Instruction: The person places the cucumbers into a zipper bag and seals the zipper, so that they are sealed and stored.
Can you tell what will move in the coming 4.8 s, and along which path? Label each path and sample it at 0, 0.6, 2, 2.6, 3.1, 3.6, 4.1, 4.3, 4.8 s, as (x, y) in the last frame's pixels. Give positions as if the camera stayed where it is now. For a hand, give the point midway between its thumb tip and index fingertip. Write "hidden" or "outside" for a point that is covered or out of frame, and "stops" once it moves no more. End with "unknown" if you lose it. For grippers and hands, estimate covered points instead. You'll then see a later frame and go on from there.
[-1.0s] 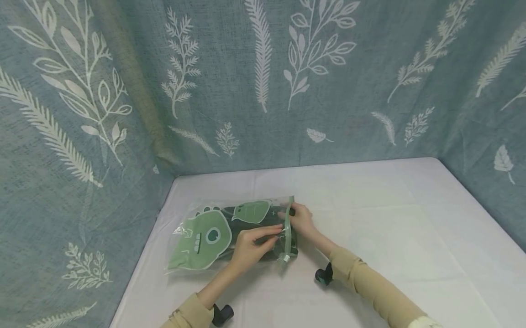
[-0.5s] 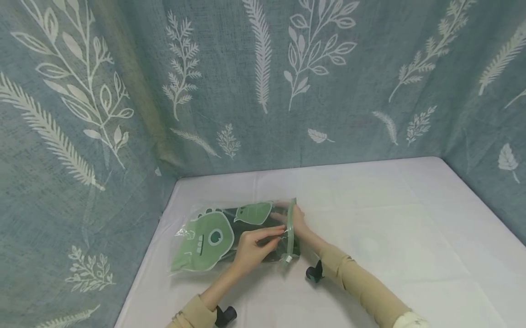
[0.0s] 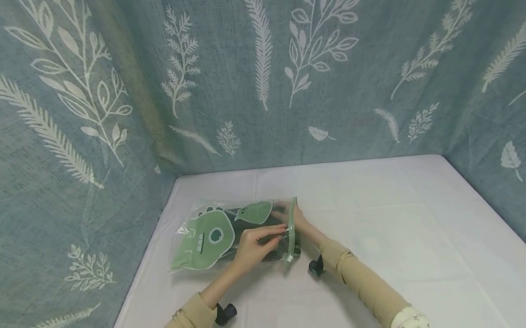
clear zipper bag with green print: (234, 235) (236, 236) (240, 236) (252, 221) (290, 194) (305, 193) (304, 191) (301, 194) (303, 197)
dark green cucumber: (266, 220) (269, 221) (264, 224) (288, 217) (329, 196) (347, 204) (341, 210) (345, 214) hidden
left hand: (272, 233) (277, 236) (285, 262) (264, 221) (225, 162) (233, 150) stops
right hand: (261, 207) (274, 208) (283, 201) (301, 197) (348, 164) (363, 164) (341, 144) (279, 142) (238, 148)

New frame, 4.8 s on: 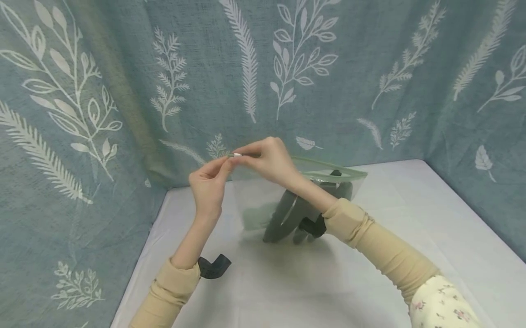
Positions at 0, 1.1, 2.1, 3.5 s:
dark green cucumber: hidden (332, 211) (327, 205) (324, 202)
right hand: (226, 157) (267, 152) (309, 155) (310, 193)

